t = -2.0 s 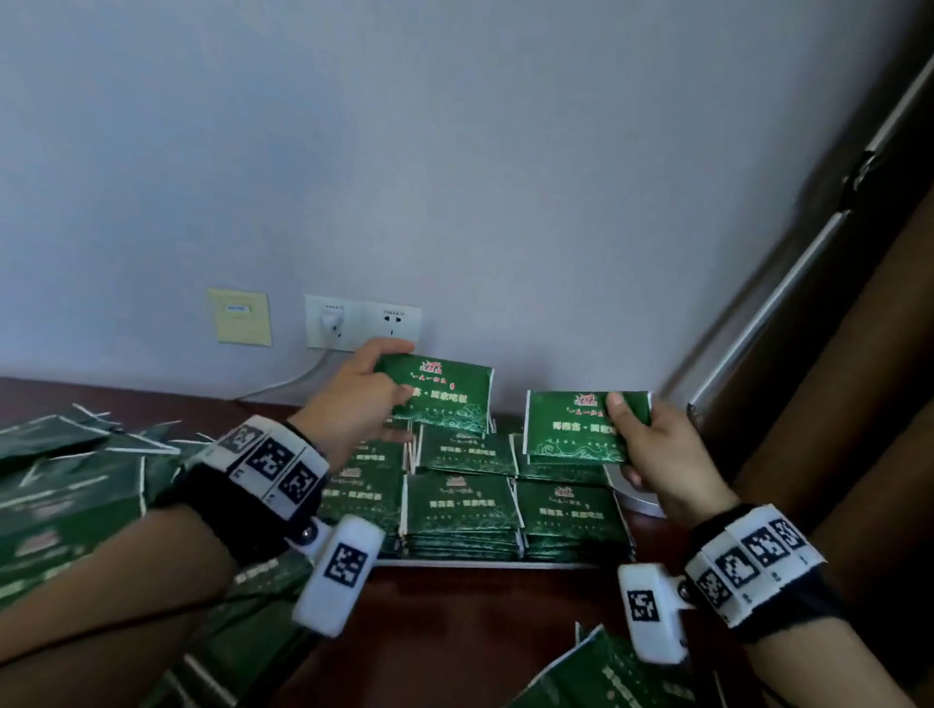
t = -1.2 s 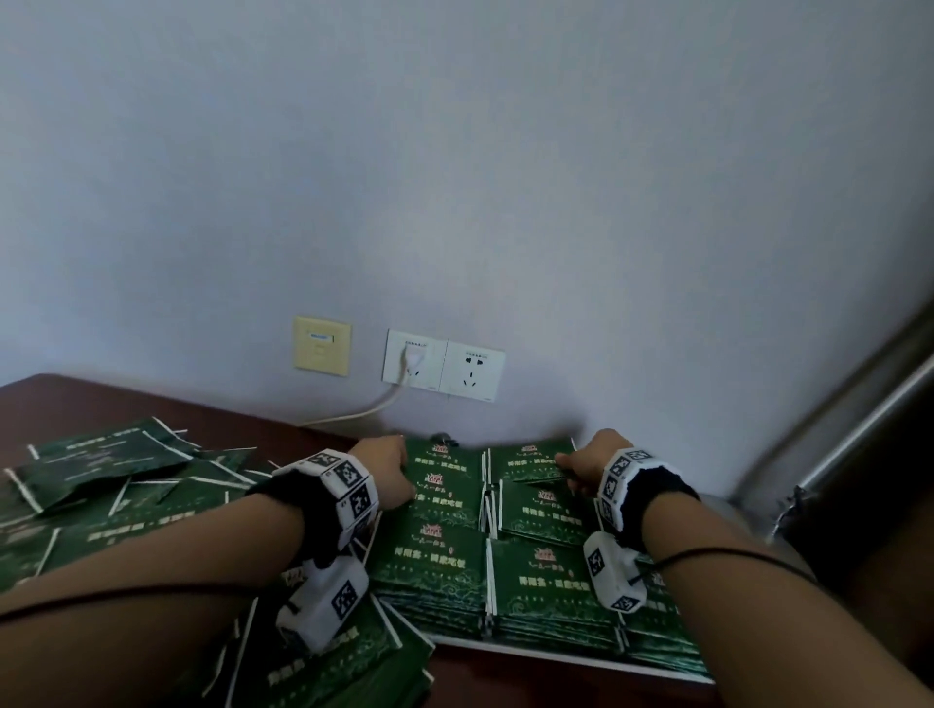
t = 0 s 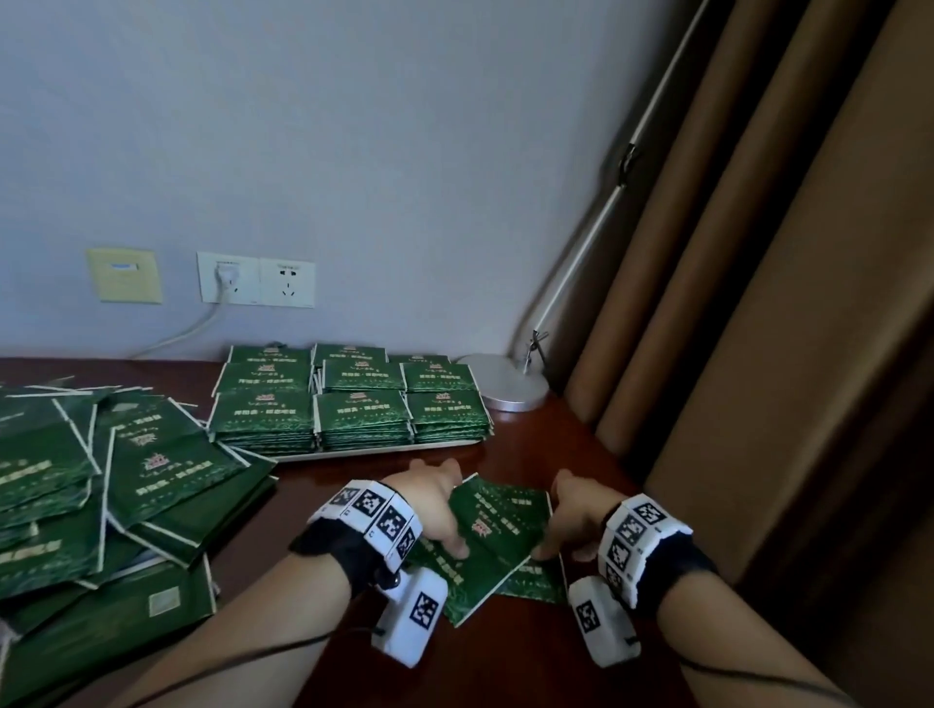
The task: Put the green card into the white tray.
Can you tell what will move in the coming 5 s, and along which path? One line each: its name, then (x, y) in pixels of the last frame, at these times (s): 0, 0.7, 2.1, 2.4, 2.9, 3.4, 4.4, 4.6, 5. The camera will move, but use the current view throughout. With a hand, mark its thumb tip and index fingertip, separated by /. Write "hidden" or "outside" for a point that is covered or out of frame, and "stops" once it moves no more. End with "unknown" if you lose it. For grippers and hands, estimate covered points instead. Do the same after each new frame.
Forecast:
green card packet: (482, 543) (423, 516) (385, 334) (413, 327) (412, 354) (428, 357) (415, 352) stops
green card packet: (537, 572) (490, 557) (465, 344) (465, 349) (446, 372) stops
left hand: (464, 559)/(458, 488) (385, 498)/(417, 435) (365, 319)/(370, 306) (403, 312)/(405, 300) (404, 341)/(411, 336) (395, 349)/(417, 352) (259, 373)/(251, 373) (168, 404)/(147, 406) (39, 551)/(16, 519)
right hand: (535, 558)/(556, 498) (512, 554)/(505, 504) (478, 344)/(486, 335) (479, 359)/(476, 347) (464, 370)/(483, 364) (466, 374)/(473, 366) (378, 358)/(380, 354) (278, 416)/(284, 412) (97, 539)/(123, 524)

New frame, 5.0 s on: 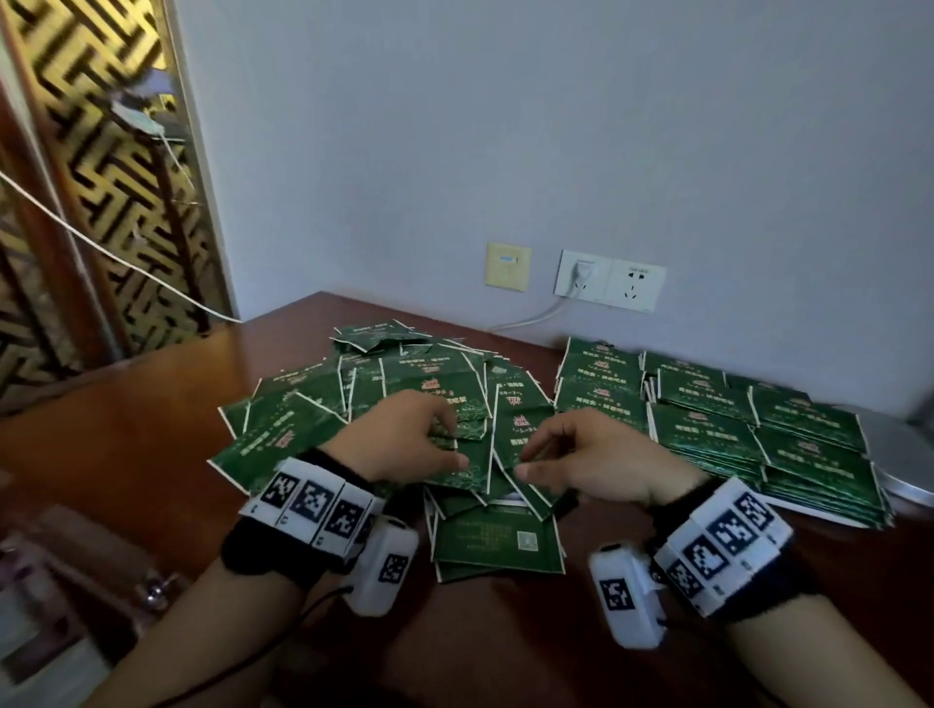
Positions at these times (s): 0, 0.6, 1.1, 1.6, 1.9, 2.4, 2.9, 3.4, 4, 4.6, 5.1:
green card packet: (442, 391) (436, 388) (438, 396) (450, 409) (433, 398) (437, 393) (428, 390) (554, 305) (606, 333) (603, 358) (599, 365)
green card packet: (521, 426) (531, 422) (524, 438) (515, 431) (509, 428) (526, 409) (517, 416) (721, 334) (734, 322) (619, 328) (603, 347)
left hand: (472, 463)/(458, 434) (438, 398)/(404, 370) (419, 398)/(421, 361) (416, 409)/(435, 377) (407, 406)/(432, 357) (418, 397)/(440, 355) (418, 376)/(430, 364) (528, 281)/(535, 281) (580, 341)/(587, 309) (576, 360)/(579, 346) (586, 348)/(579, 334)
right hand: (512, 472)/(523, 466) (534, 393)/(543, 386) (495, 407)/(506, 385) (509, 415)/(509, 389) (539, 426)/(512, 383) (548, 405)/(550, 346) (537, 393)/(541, 385) (764, 309)/(778, 312) (754, 347)/(777, 316) (638, 335)/(640, 308) (622, 336)/(633, 319)

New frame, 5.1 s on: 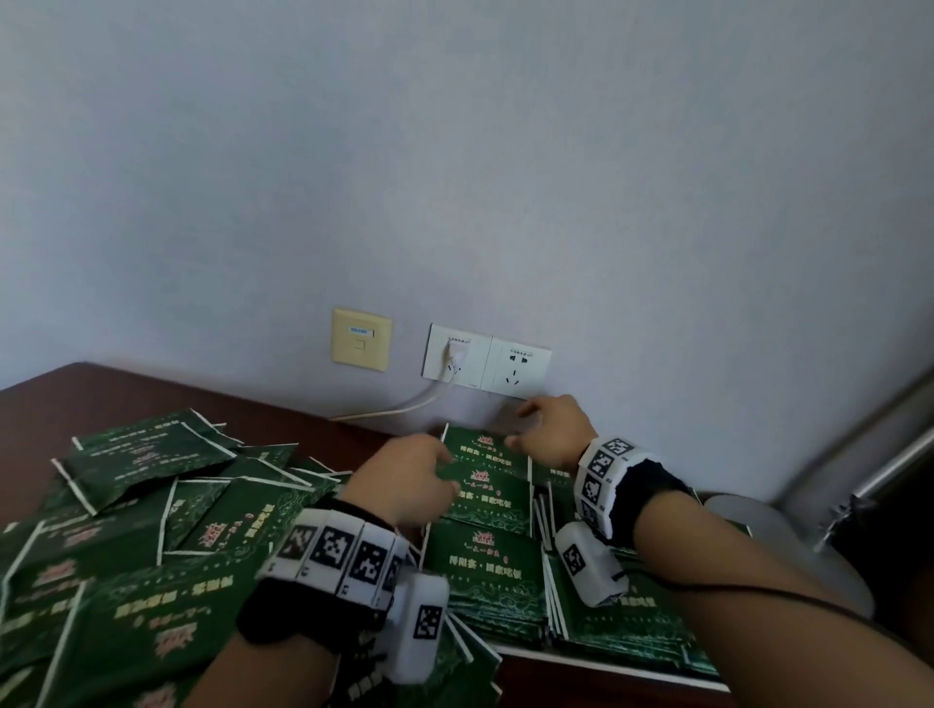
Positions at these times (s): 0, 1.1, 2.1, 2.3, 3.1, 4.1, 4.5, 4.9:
green card packet: hidden hidden (330, 614) (337, 611) (324, 500) (505, 568) (494, 569) (498, 557)
green card packet: hidden outside outside outside (384, 697) (640, 585) (621, 591) (616, 623)
left hand: (462, 481)/(453, 450) (226, 588)/(220, 568) (358, 635)/(350, 562) (353, 596)/(339, 589) (297, 506)/(360, 418) (490, 530)/(504, 515) (489, 552)/(481, 503) (444, 604)/(490, 553)
right hand: (506, 443)/(517, 415) outside/(305, 649) outside/(396, 654) outside/(410, 689) (445, 707)/(405, 631) (676, 564)/(654, 545) (654, 553)/(661, 547) (621, 676)/(622, 589)

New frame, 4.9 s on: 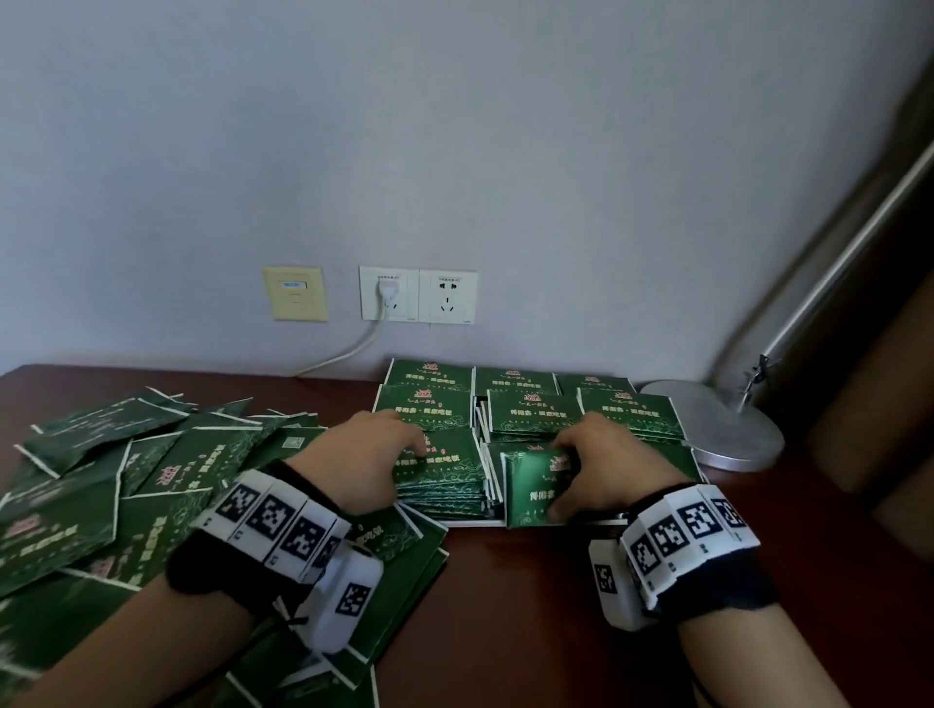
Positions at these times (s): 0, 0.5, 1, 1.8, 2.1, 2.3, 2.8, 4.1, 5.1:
green card packet: (543, 485) (538, 463) (529, 446) (537, 454) stops
green card packet: hidden hidden hidden hidden hidden (198, 464) (188, 473) (150, 423) (224, 484)
green card packet: (277, 517) (277, 517) (277, 517) (277, 517) (277, 517) (246, 529) (175, 538) (183, 661) (359, 551)
left hand: (389, 495)/(429, 450) (415, 494)/(429, 445) (422, 507)/(429, 448) (341, 465)/(368, 423) (178, 484)/(222, 442) (201, 500)/(225, 433) (165, 504)/(189, 467) (182, 418)/(160, 402) (195, 422)/(186, 373)
right hand: (546, 522)/(549, 459) (565, 430)/(552, 425) (527, 443)/(547, 446) (505, 495)/(501, 450) (366, 600)/(362, 545) (326, 617)/(312, 543) (276, 672)/(223, 629) (327, 578)/(297, 556) (429, 495)/(432, 493)

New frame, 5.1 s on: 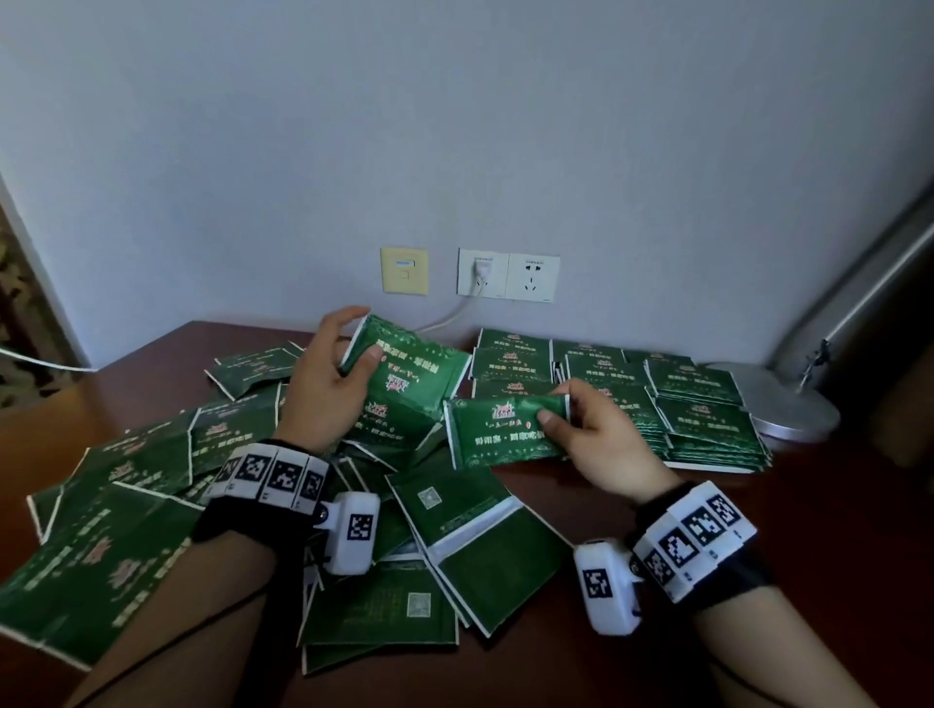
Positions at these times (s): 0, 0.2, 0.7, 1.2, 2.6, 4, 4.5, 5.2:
green card packet: (404, 387) (411, 401) (404, 426) (534, 338) (518, 395) stops
green card packet: (506, 429) (520, 421) (510, 414) (715, 392) (715, 418) stops
green card packet: hidden hidden hidden hidden (410, 403) (417, 386) (411, 427) (443, 486)
green card packet: (479, 537) (479, 537) (479, 537) (479, 537) (479, 537) (451, 569) (499, 514) (539, 518)
left hand: (379, 347)/(374, 313) (408, 379)/(408, 359) (391, 433)/(392, 419) (514, 318)/(515, 318) (395, 442)/(405, 406) (396, 383)/(425, 348) (392, 429)/(372, 416) (427, 485)/(449, 451)
right hand: (537, 414)/(540, 412) (551, 399)/(554, 396) (546, 416)/(534, 401) (750, 398)/(743, 394) (530, 490)/(528, 456) (483, 569)/(459, 518) (523, 466)/(497, 474) (551, 459)/(529, 475)

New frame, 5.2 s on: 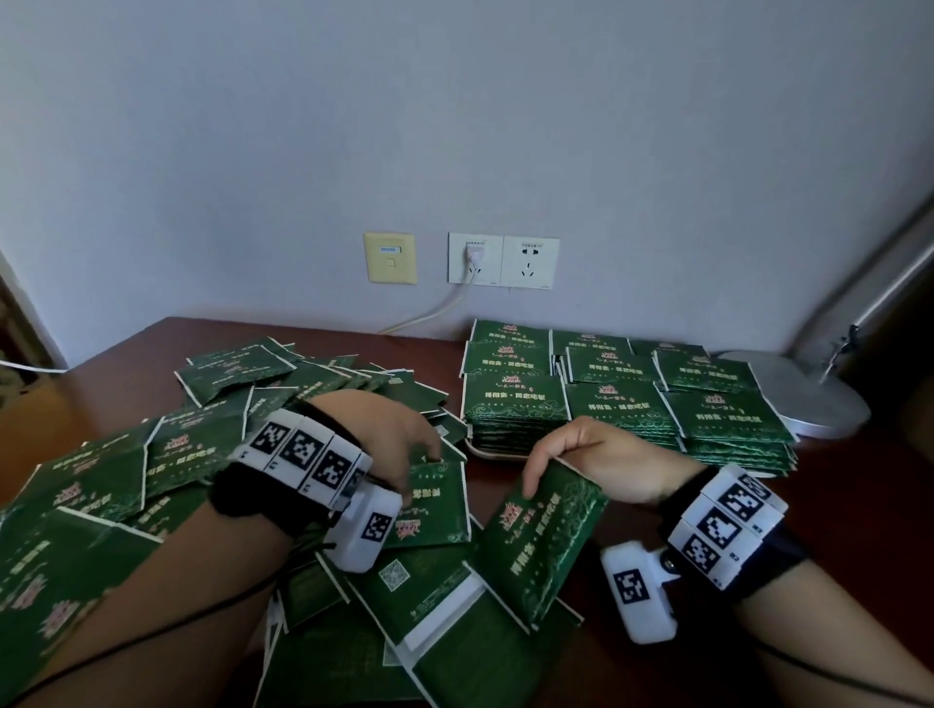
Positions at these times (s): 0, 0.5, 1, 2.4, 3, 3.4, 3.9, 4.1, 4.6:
green card packet: (430, 501) (407, 449) (401, 418) (503, 353) stops
green card packet: (537, 540) (538, 591) (590, 645) (612, 355) (600, 362) stops
green card packet: hidden hidden hidden hidden (418, 465) (427, 476) (430, 471) (427, 470) (497, 466)
green card packet: (450, 616) (450, 616) (450, 616) (450, 616) (450, 616) (477, 610) (515, 585) (556, 564) (635, 578)
left hand: (410, 503)/(437, 461) (389, 446)/(409, 417) (380, 409)/(395, 383) (472, 351)/(469, 351) (410, 466)/(398, 430) (402, 498)/(449, 427) (417, 472)/(431, 442) (423, 471)/(429, 447) (501, 452)/(512, 423)
right hand: (551, 472)/(525, 494) (551, 488)/(535, 498) (568, 538)/(550, 547) (642, 370)/(653, 358) (504, 507)/(504, 472) (508, 592)/(448, 504) (522, 520)/(518, 500) (574, 511)/(573, 495) (714, 553)/(676, 556)

